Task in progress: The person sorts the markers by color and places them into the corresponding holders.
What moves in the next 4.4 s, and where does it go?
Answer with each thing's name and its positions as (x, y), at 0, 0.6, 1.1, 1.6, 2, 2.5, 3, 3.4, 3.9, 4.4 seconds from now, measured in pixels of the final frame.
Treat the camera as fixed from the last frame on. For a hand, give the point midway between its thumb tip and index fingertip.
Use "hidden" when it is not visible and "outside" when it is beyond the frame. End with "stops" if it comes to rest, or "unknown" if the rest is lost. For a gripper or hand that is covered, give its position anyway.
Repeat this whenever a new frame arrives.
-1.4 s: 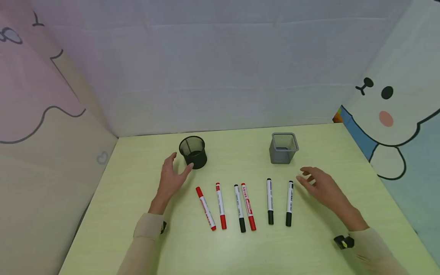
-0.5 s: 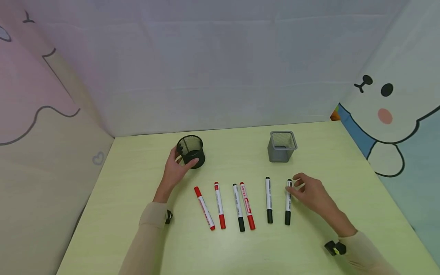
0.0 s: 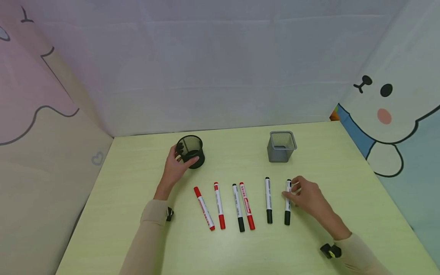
black-capped white marker: (288, 202) (289, 202) (290, 201) (288, 195) (284, 190) (276, 182) (267, 171) (262, 163) (253, 156) (242, 150)
right hand: (287, 190) (288, 191) (287, 190) (286, 184) (283, 178) (275, 170) (268, 160) (263, 153) (255, 148) (244, 142)

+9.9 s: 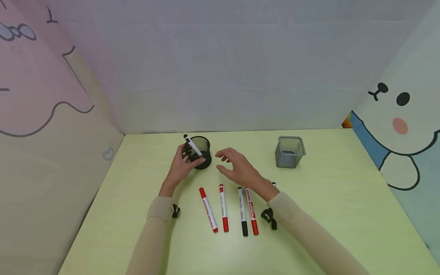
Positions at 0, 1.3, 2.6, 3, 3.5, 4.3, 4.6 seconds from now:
black-capped white marker: (274, 205) (274, 205) (274, 205) (283, 203) (283, 199) (278, 191) (274, 185)
right hand: (216, 162) (254, 180) (273, 194) (274, 195) (274, 193) (271, 183) (268, 177)

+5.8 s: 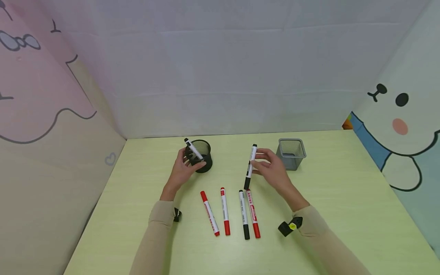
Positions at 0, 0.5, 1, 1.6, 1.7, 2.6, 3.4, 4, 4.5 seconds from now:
black-capped white marker: (251, 167) (241, 158) (232, 151) (225, 144) (224, 143) (212, 137) (199, 142) (193, 152) (189, 155)
right hand: (252, 157) (244, 148) (235, 142) (228, 135) (227, 134) (216, 130) (197, 138) (189, 148) (186, 153)

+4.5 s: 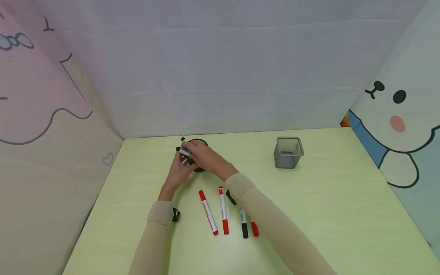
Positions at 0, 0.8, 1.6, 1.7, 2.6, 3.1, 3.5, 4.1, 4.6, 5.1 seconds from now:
red-capped marker with red lettering: (255, 228) (255, 228) (255, 228) (255, 228) (255, 228) (255, 228) (255, 228) (255, 228) (253, 232) (250, 214)
right hand: (183, 152) (191, 153) (201, 159) (203, 159) (221, 171) (230, 182) (235, 190) (238, 200) (236, 201) (234, 202)

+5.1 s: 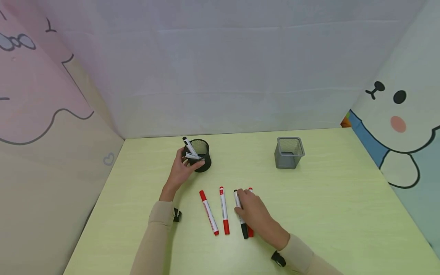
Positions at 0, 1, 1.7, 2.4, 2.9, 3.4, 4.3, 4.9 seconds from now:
black-capped white marker: (241, 214) (239, 211) (237, 203) (234, 188) (231, 177) (227, 167) (221, 150) (214, 141)
right hand: (235, 203) (233, 200) (233, 191) (232, 176) (229, 165) (226, 156) (222, 140) (216, 131)

